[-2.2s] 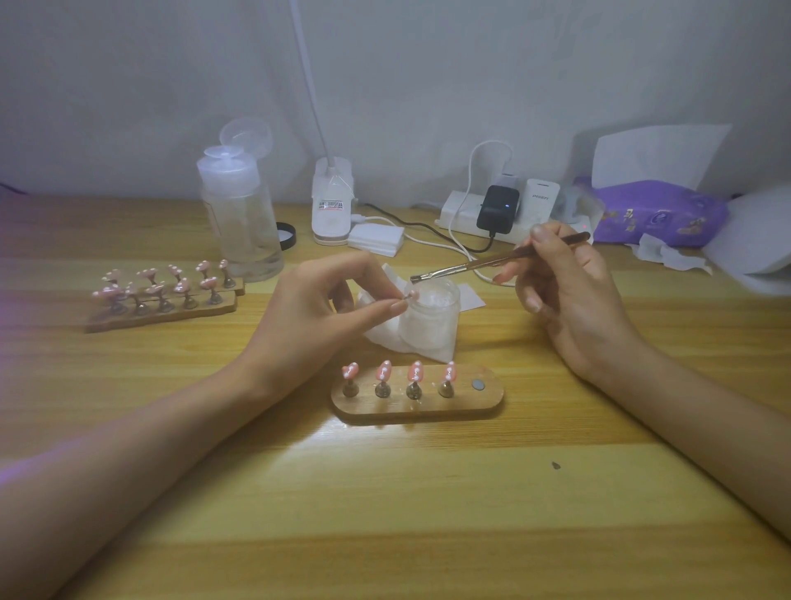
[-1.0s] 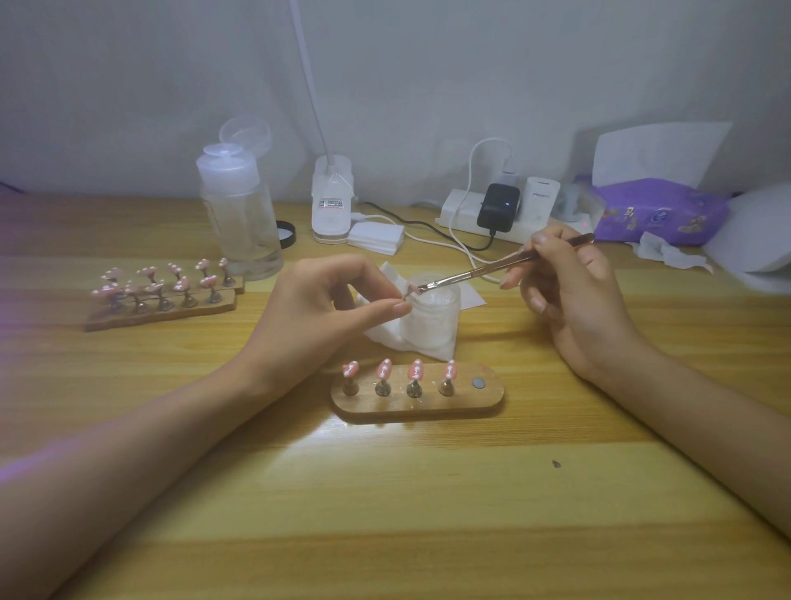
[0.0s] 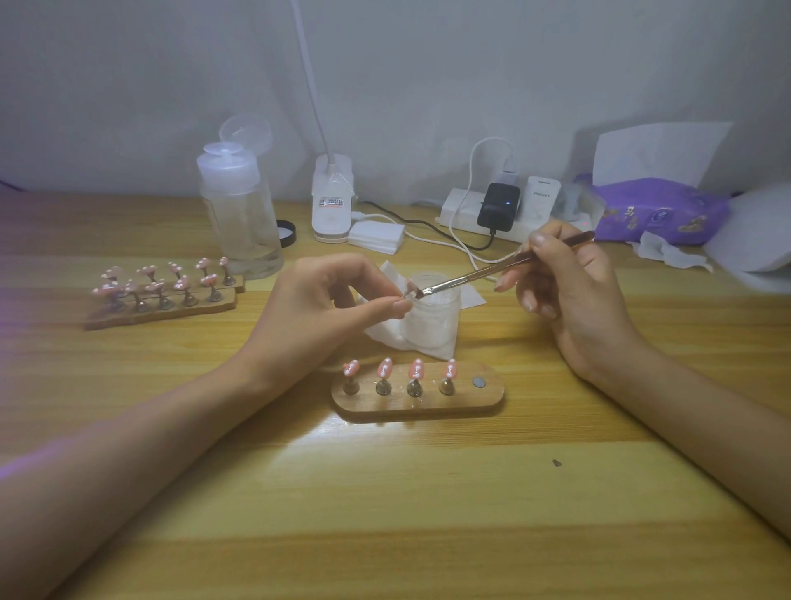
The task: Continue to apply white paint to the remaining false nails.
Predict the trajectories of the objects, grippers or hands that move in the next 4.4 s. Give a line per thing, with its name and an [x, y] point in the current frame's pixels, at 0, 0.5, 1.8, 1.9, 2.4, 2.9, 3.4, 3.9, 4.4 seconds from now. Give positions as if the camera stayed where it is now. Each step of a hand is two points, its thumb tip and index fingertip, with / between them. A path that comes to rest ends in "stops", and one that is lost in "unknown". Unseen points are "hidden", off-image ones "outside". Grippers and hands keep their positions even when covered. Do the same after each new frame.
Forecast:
brown nail brush: [506, 264] [546, 253] [500, 261] [496, 263] [499, 263] [505, 258] [500, 259] [504, 262] [505, 264]
right hand: [530, 232]/[534, 251] [578, 219]/[579, 242] [546, 218]/[535, 245] [536, 222]/[533, 250] [535, 224]/[539, 254] [544, 221]/[545, 251] [541, 217]/[541, 248] [536, 224]/[544, 251] [540, 227]/[549, 251]

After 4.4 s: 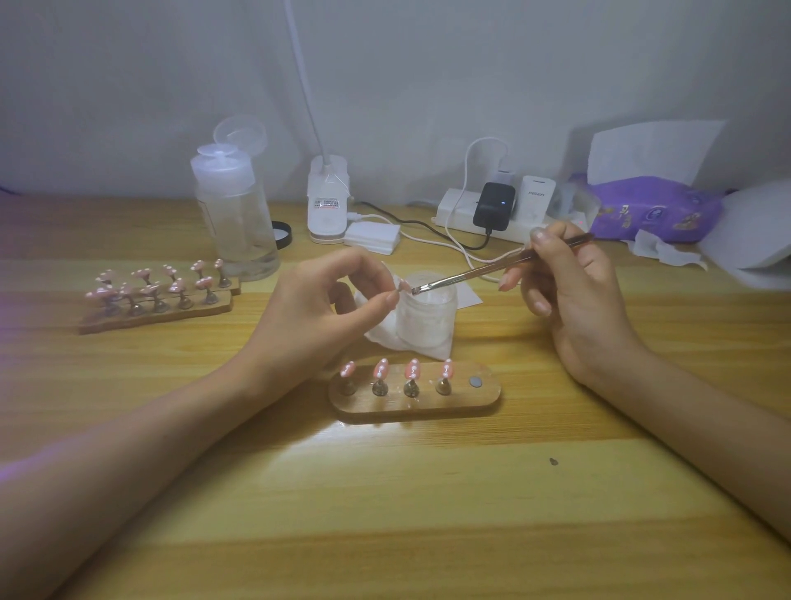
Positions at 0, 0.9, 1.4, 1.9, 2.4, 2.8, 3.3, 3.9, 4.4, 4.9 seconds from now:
brown nail brush: [501, 264] [510, 240] [533, 259] [547, 263] [568, 198] [385, 196] [373, 189] [487, 309] [529, 238] [359, 263]
pink false nail on a metal stand: [403, 287] [397, 278] [394, 280] [394, 281] [394, 279] [410, 283] [424, 277] [495, 368] outside outside
left hand: [395, 299]/[389, 302] [392, 284]/[391, 282] [395, 283]/[391, 286] [393, 284]/[389, 288] [388, 278]/[387, 278] [392, 285]/[357, 272] [394, 290]/[366, 283] [301, 207]/[337, 256] [334, 220]/[366, 253] [337, 238]/[363, 247]
right hand: [535, 226]/[544, 250] [553, 220]/[537, 232] [561, 226]/[572, 244] [569, 244]/[575, 230] [583, 188]/[551, 186] [403, 287]/[392, 273] [390, 284]/[393, 275] [475, 382]/[485, 376] [517, 313]/[515, 302] [353, 341]/[344, 335]

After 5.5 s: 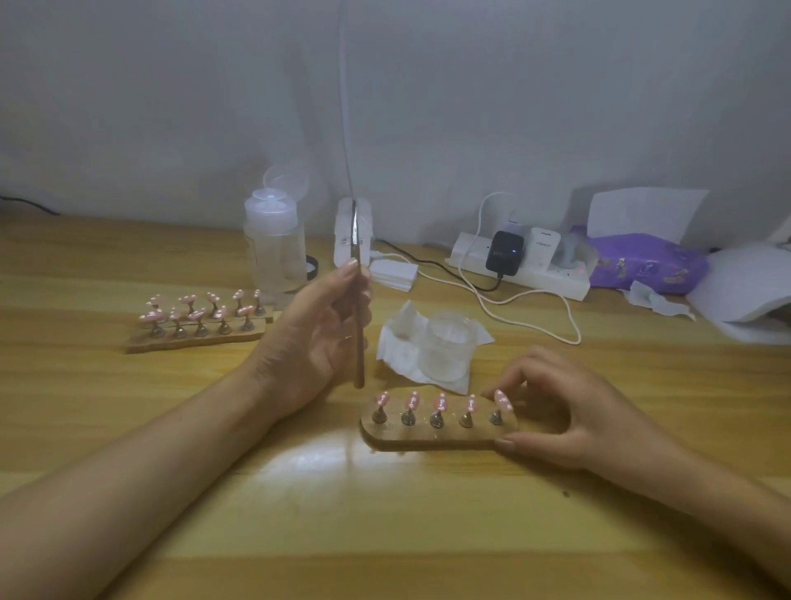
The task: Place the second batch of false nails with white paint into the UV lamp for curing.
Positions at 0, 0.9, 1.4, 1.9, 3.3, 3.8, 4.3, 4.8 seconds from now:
brown nail brush: [358, 294] [691, 362] [688, 375] [689, 376] [693, 374] stops
pink false nail on a metal stand: [499, 406] [499, 406] [499, 406] [499, 406] outside hidden hidden hidden
rounded wooden nail holder: [439, 424] [741, 345] [741, 345] [741, 345] [729, 356] [781, 339] outside hidden
left hand: [358, 265]/[370, 283] [697, 334]/[702, 350] [696, 352]/[700, 365] [699, 357]/[696, 368] [708, 351]/[703, 366] [702, 355]/[700, 369] [700, 356]/[700, 370] [706, 355]/[707, 369]
right hand: [484, 451]/[491, 403] outside/[785, 339] [788, 347]/[782, 329] outside [762, 389]/[772, 367] unknown

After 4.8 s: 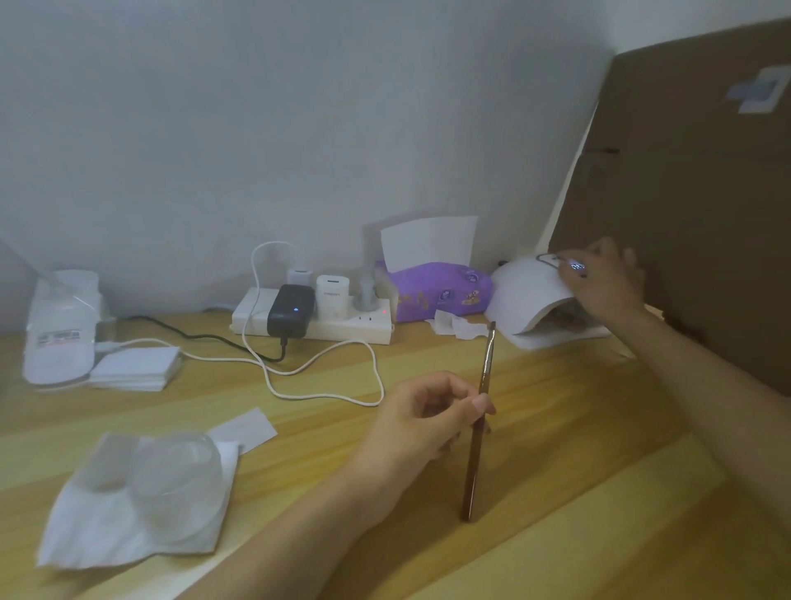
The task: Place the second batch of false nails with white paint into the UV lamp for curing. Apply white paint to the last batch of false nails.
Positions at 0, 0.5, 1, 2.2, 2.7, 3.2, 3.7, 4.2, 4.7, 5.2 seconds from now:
brown nail brush: [480, 422] [463, 350] [207, 365] [276, 372] [283, 376] [275, 382] [282, 386] [268, 384] [237, 389] [261, 387]
left hand: [484, 396]/[486, 413] [453, 327]/[466, 342] [203, 342]/[233, 367] outside outside outside outside outside outside outside
right hand: [567, 263]/[560, 256] [498, 305]/[499, 249] [210, 380]/[226, 384] [270, 374]/[260, 364] [291, 353]/[267, 364] [284, 355]/[279, 367] [282, 359]/[288, 374] [268, 363]/[282, 374] [228, 372]/[242, 382] [271, 348]/[281, 369]

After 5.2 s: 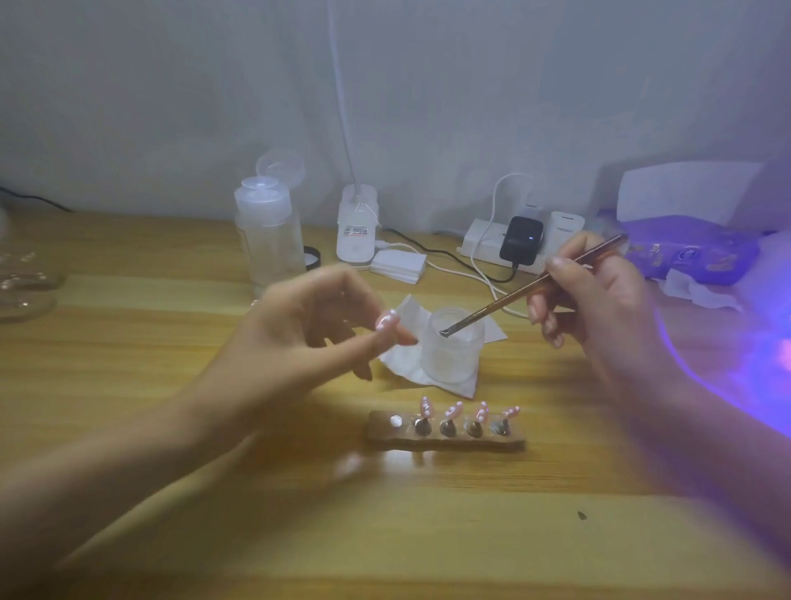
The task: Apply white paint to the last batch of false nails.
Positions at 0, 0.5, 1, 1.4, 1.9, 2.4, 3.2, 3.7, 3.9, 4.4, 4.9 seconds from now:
brown nail brush: [534, 286] [533, 300] [533, 298] [533, 297] [531, 293] [521, 297] stops
pink false nail on a metal stand: [387, 324] [401, 279] [402, 284] [407, 292] [431, 324] [434, 326] stops
left hand: [410, 328]/[385, 335] [406, 291]/[405, 293] [400, 296]/[402, 295] [411, 301]/[408, 300] [427, 330]/[417, 333] [426, 336]/[418, 339] stops
right hand: [548, 255]/[558, 273] [553, 279]/[563, 294] [554, 275]/[563, 292] [557, 274]/[565, 292] [556, 266]/[565, 286] [548, 267]/[556, 289] [551, 266]/[561, 290] [544, 272]/[553, 291] stops

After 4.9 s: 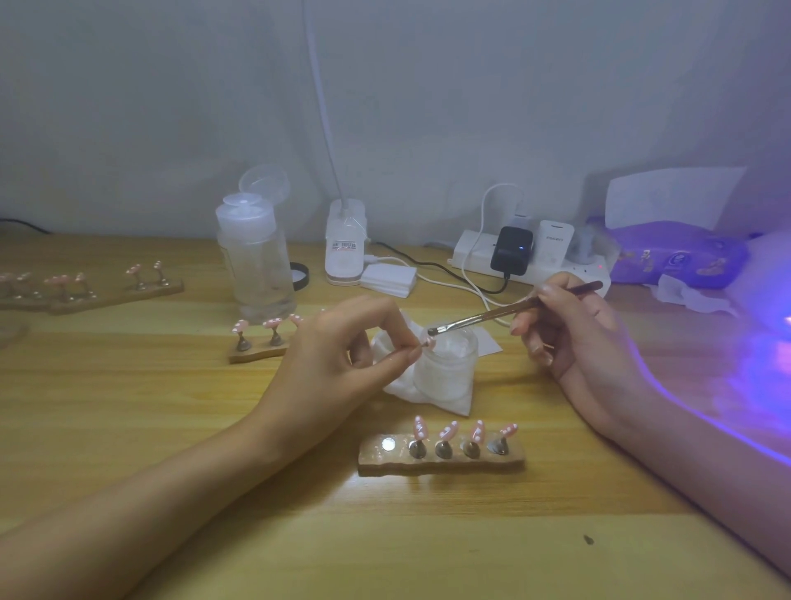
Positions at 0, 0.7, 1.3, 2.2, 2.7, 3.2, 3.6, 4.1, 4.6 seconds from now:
brown nail brush: [515, 308] [511, 308] [515, 312] [518, 309] [533, 305] [514, 302] [517, 312] [524, 300] [518, 303]
pink false nail on a metal stand: [426, 344] [420, 340] [421, 338] [421, 337] [420, 338] [414, 329] [417, 329] [424, 339] [426, 341]
left hand: [418, 353]/[405, 359] [424, 356]/[403, 360] [423, 356]/[404, 359] [422, 356]/[404, 359] [422, 344]/[406, 349] [412, 336]/[405, 337] [406, 335]/[408, 336] [414, 343]/[406, 347] [414, 347]/[409, 350]
right hand: [537, 281]/[548, 301] [533, 279]/[545, 303] [536, 283]/[546, 303] [541, 282]/[551, 303] [547, 273]/[556, 299] [505, 279]/[519, 304] [541, 280]/[539, 299] [555, 268]/[560, 291] [546, 271]/[549, 296]

